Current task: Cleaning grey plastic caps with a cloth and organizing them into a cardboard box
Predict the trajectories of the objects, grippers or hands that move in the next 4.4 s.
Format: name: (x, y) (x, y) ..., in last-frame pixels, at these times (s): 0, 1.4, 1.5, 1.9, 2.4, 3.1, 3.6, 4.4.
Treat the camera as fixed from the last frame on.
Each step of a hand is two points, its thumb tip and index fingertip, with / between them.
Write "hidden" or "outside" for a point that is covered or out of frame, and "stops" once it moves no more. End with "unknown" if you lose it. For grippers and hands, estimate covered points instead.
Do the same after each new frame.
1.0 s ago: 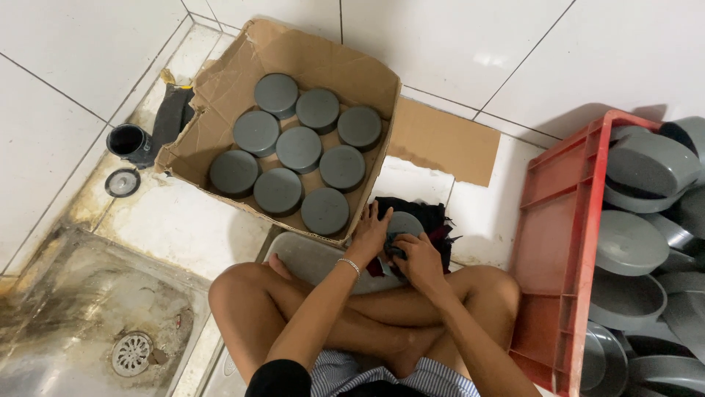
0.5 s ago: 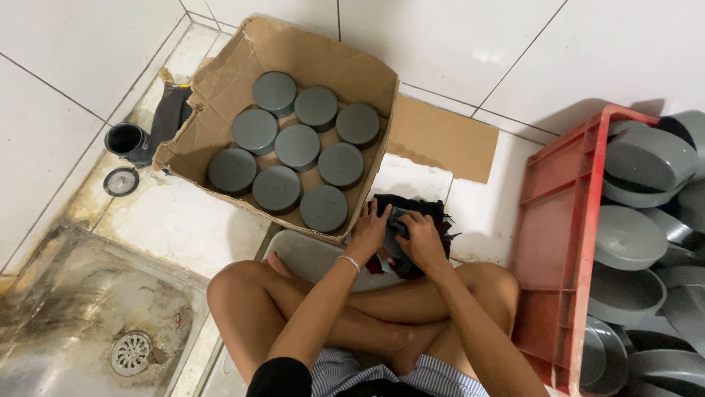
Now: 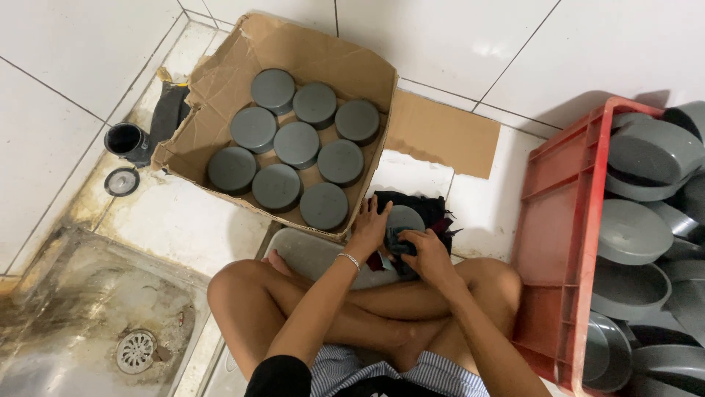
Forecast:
small blue-grey cloth: (401, 244) (413, 221) (413, 227) (415, 233) (403, 257) (408, 251) (418, 229) (417, 238)
left hand: (375, 235)/(390, 203) (386, 256)/(394, 204) (383, 243)/(393, 205) (380, 241)/(391, 202) (378, 231)/(391, 201) (386, 260)/(392, 204) (387, 265)/(393, 203) (388, 265)/(391, 203)
right hand: (405, 256)/(400, 240) (418, 237)/(417, 220) (415, 243)/(412, 227) (416, 244)/(416, 230) (405, 263)/(406, 255) (413, 261)/(411, 248) (421, 240)/(421, 228) (419, 250)/(424, 240)

